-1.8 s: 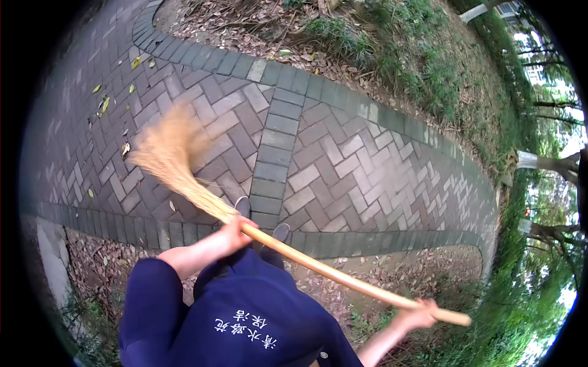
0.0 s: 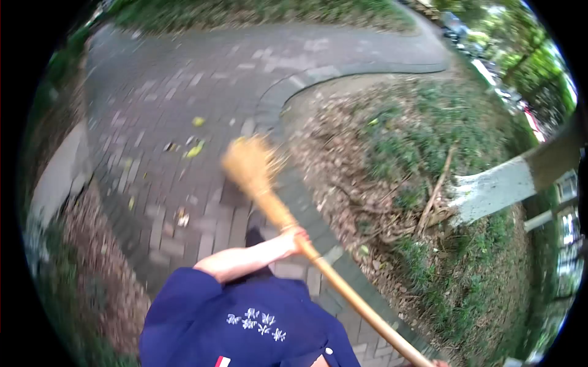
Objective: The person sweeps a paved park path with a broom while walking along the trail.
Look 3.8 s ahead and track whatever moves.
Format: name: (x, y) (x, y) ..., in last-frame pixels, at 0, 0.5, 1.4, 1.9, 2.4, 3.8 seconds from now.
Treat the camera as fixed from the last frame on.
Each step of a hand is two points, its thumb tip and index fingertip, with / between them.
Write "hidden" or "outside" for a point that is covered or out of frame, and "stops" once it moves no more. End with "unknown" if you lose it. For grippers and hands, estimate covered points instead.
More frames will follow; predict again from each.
straw broom with bamboo handle: (311, 252) (291, 97) (250, 74) (227, 79) hidden hidden
cluster of yellow and brown fallen leaves: (188, 147) (188, 147) (188, 147) (188, 147) hidden (215, 85)
left hand: (305, 231)/(302, 233) (303, 110)/(299, 112) (213, 132)/(215, 135) (226, 110)/(227, 112) unknown
right hand: outside (486, 186)/(483, 186) (311, 13)/(309, 12) (294, 2)/(295, 1) unknown

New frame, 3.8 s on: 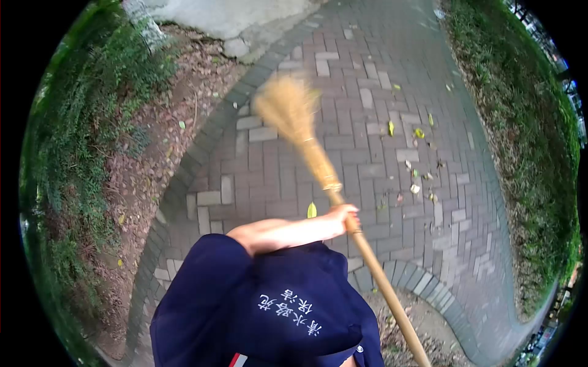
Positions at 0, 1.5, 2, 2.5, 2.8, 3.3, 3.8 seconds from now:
straw broom with bamboo handle: hidden (389, 0) outside outside outside outside outside

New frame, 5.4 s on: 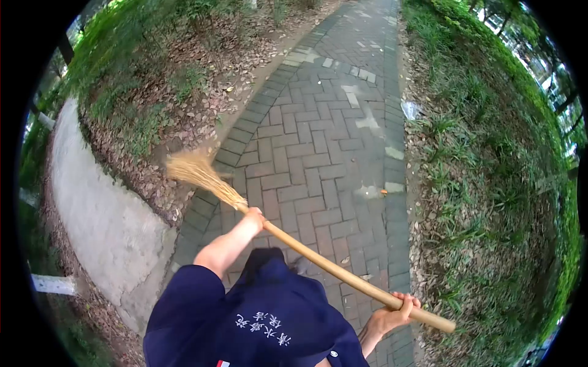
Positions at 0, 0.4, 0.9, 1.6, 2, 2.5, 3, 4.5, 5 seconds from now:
straw broom with bamboo handle: (287, 239) (340, 160) (411, 143) (441, 111) (411, 83) (388, 90) (353, 104) (352, 117) (319, 130)
crumpled clear plastic bag: (410, 110) (410, 110) (410, 110) (410, 110) (410, 110) (410, 110) hidden (435, 134) (421, 177)
left hand: (262, 211)/(259, 213) (334, 163)/(332, 167) (424, 179)/(421, 181) (419, 92)/(416, 90) (408, 81)/(407, 83) unknown
right hand: (411, 296)/(414, 300) (481, 230)/(481, 234) (478, 117)/(485, 117) (480, 139)/(485, 142) (431, 69)/(436, 72) unknown

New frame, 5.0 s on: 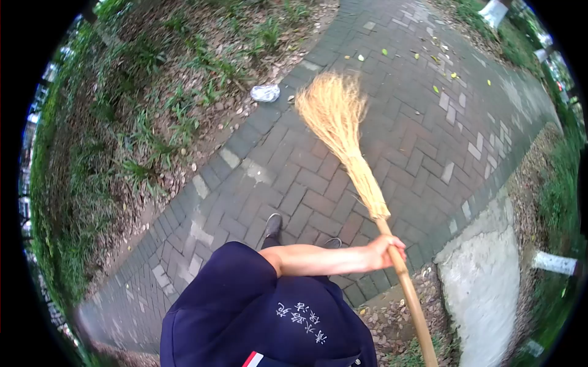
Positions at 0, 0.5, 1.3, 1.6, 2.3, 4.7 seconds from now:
straw broom with bamboo handle: (350, 238) (419, 241) (489, 150) (501, 126) hidden (533, 67)
crumpled clear plastic bag: (275, 98) (381, 77) (401, 27) stops

